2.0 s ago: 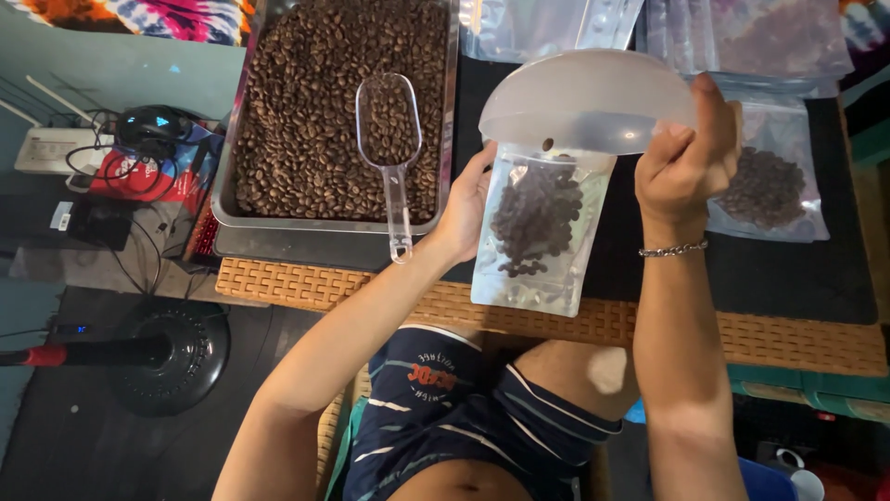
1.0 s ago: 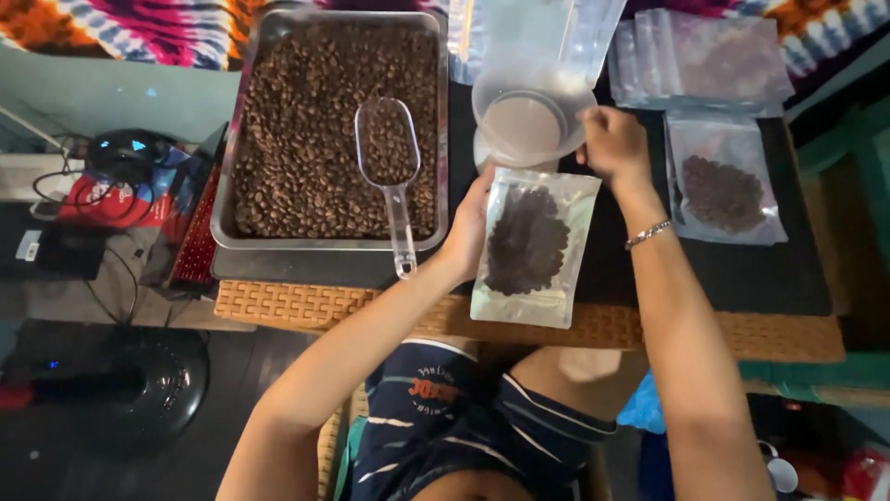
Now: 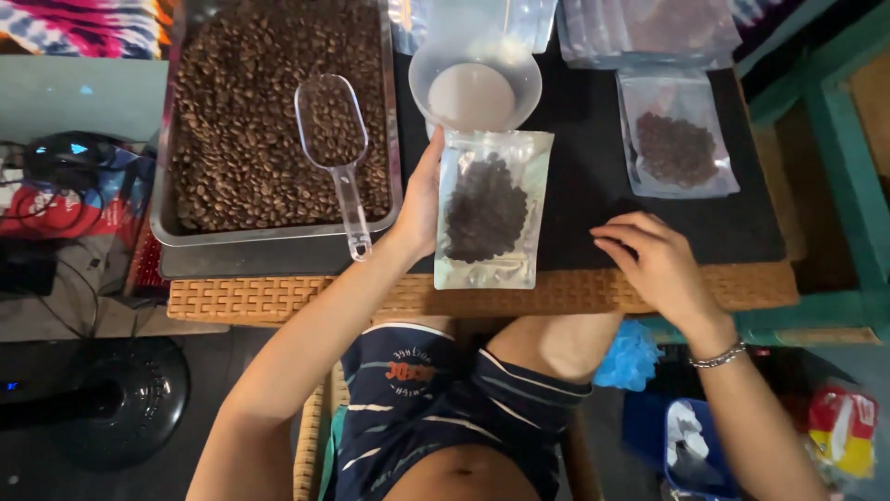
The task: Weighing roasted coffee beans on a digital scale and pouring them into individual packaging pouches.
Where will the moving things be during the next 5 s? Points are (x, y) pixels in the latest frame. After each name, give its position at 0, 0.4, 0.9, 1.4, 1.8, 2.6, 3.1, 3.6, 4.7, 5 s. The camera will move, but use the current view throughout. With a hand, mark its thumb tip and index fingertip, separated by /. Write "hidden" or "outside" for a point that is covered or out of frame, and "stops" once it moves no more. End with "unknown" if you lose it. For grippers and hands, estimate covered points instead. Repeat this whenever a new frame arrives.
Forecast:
clear zip pouch of coffee beans: (491, 210) (487, 194) (481, 203) (490, 207) (488, 208) (501, 184) (516, 166) (516, 159) (514, 174) (519, 174)
left hand: (446, 124)/(501, 132) (425, 107)/(480, 110) (430, 123)/(467, 114) (463, 148)/(492, 140) (477, 159)/(499, 138) (491, 155)/(494, 150) (487, 138)/(499, 148) (495, 128)/(499, 144) (517, 120)/(514, 147) (485, 103)/(506, 125)
right hand: (598, 242)/(594, 232) (563, 226)/(556, 216) (552, 231)/(549, 223) (571, 126)/(576, 111) (517, 134)/(511, 133) (541, 139)/(538, 133) (577, 118)/(573, 133) (558, 124)/(548, 125) (535, 129)/(536, 140) (564, 119)/(550, 119)

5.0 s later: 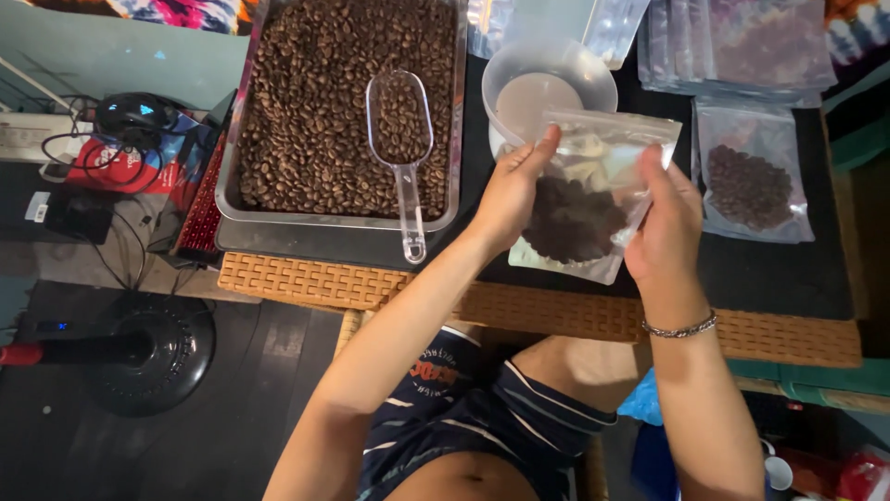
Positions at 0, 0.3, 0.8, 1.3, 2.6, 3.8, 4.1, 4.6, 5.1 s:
clear zip pouch of coffee beans: (591, 196) (598, 180) (634, 160) (762, 154) (753, 161) (749, 173) stops
clear plastic scoop: (403, 150) (403, 150) (403, 150) (403, 150) (403, 150) (403, 144) (413, 130) (436, 118) (464, 107)
left hand: (566, 119)/(579, 143) (572, 106)/(554, 128) (574, 164)/(584, 166) (719, 157)/(730, 165) (750, 174)/(709, 129) (322, 85)/(326, 73) (343, 102)/(347, 91) (329, 99)/(337, 91) (311, 92)/(317, 78)
right hand: (645, 145)/(626, 142) (631, 176)/(624, 166) (674, 183)/(657, 169) (819, 155)/(838, 136) (772, 169)/(793, 146) (420, 233)/(407, 197) (429, 199)/(418, 169) (437, 158)/(454, 139) (479, 154)/(506, 119)

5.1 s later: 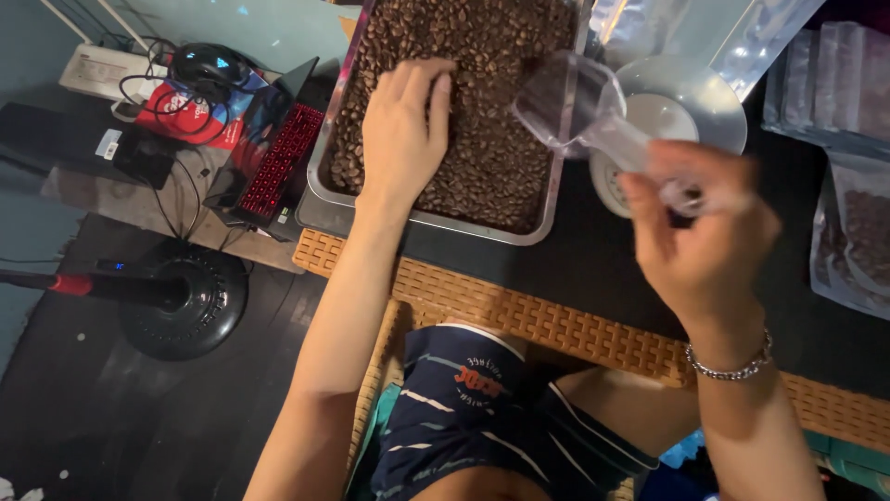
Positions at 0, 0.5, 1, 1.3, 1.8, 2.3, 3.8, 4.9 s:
clear plastic scoop: (594, 121) (547, 205) (517, 159) (521, 151) (539, 170) (559, 156) (787, 115) (803, 129)
left hand: (443, 82)/(450, 68) (468, 100)/(469, 76) (486, 124)/(479, 90) (483, 118)/(485, 88) (473, 101)/(489, 72) (477, 106)/(495, 57) (648, 110)/(631, 75) (627, 111)/(614, 69)
right hand: (632, 183)/(670, 149) (584, 210)/(614, 189) (517, 234)/(548, 210) (529, 213)/(558, 193) (572, 241)/(588, 207) (606, 235)/(622, 202) outside outside

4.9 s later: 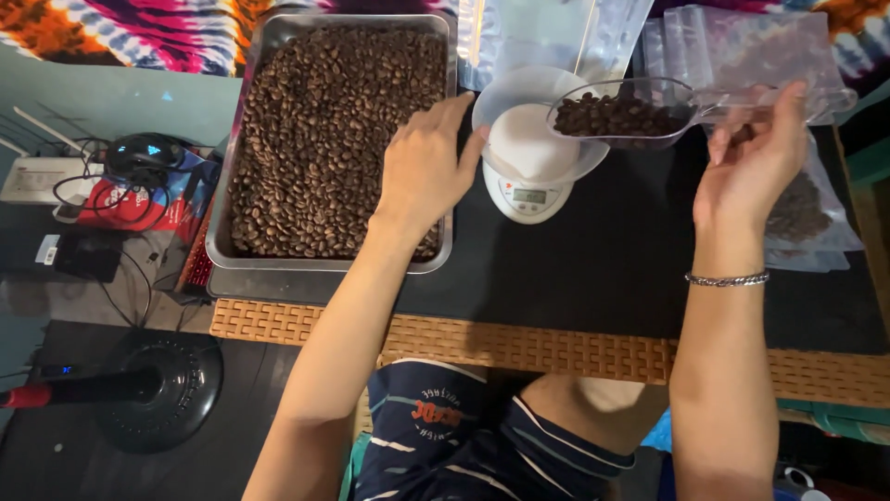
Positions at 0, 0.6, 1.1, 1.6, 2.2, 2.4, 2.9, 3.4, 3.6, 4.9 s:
clear plastic scoop: (670, 110) (678, 111) (690, 108) (690, 113) (684, 118) (681, 117) (665, 110) (696, 117) (692, 122) (695, 113)
left hand: (484, 130)/(467, 94) (458, 119)/(465, 94) (469, 116)/(464, 88) (480, 121)/(472, 97) stops
right hand: (799, 89)/(751, 99) (808, 93)/(759, 101) (820, 100)/(768, 103) (827, 95)/(779, 96) (827, 94)/(778, 96) (820, 95)/(772, 98) (794, 94)/(744, 103) (835, 102)/(790, 103) (828, 101)/(779, 103) (829, 97)/(785, 99)

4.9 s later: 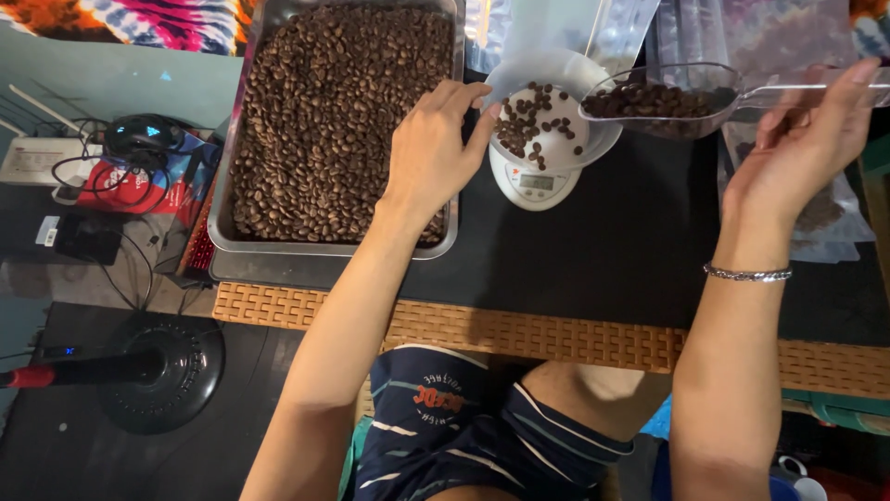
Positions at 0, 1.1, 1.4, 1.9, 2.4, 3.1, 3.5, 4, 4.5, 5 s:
clear plastic scoop: (712, 99) (716, 97) (718, 98) (706, 103) (661, 81) (641, 91) (640, 97) (698, 101) (718, 99) (719, 98)
right hand: (854, 83)/(806, 85) (859, 84)/(812, 111) (857, 88)/(815, 87) (847, 88)/(802, 86) (775, 72)/(737, 90) (751, 74)/(733, 84) (763, 75)/(727, 101) (842, 77)/(801, 83) (856, 86)/(827, 81) (856, 89)/(823, 80)

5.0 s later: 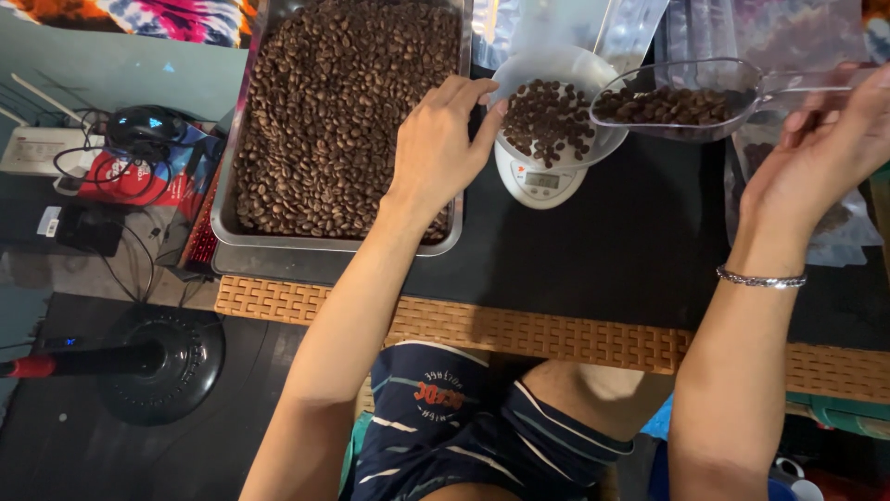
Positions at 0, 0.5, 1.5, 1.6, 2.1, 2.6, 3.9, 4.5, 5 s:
clear plastic scoop: (730, 97) (727, 99) (690, 79) (688, 77) (671, 95) (690, 98) (702, 89) stops
right hand: (871, 90)/(837, 81) (865, 92)/(833, 88) (809, 80)/(782, 74) (807, 80)/(778, 72) (798, 88)/(761, 81) (829, 83)/(788, 81) (833, 78)/(788, 99) (857, 87)/(806, 81) (832, 85)/(791, 81)

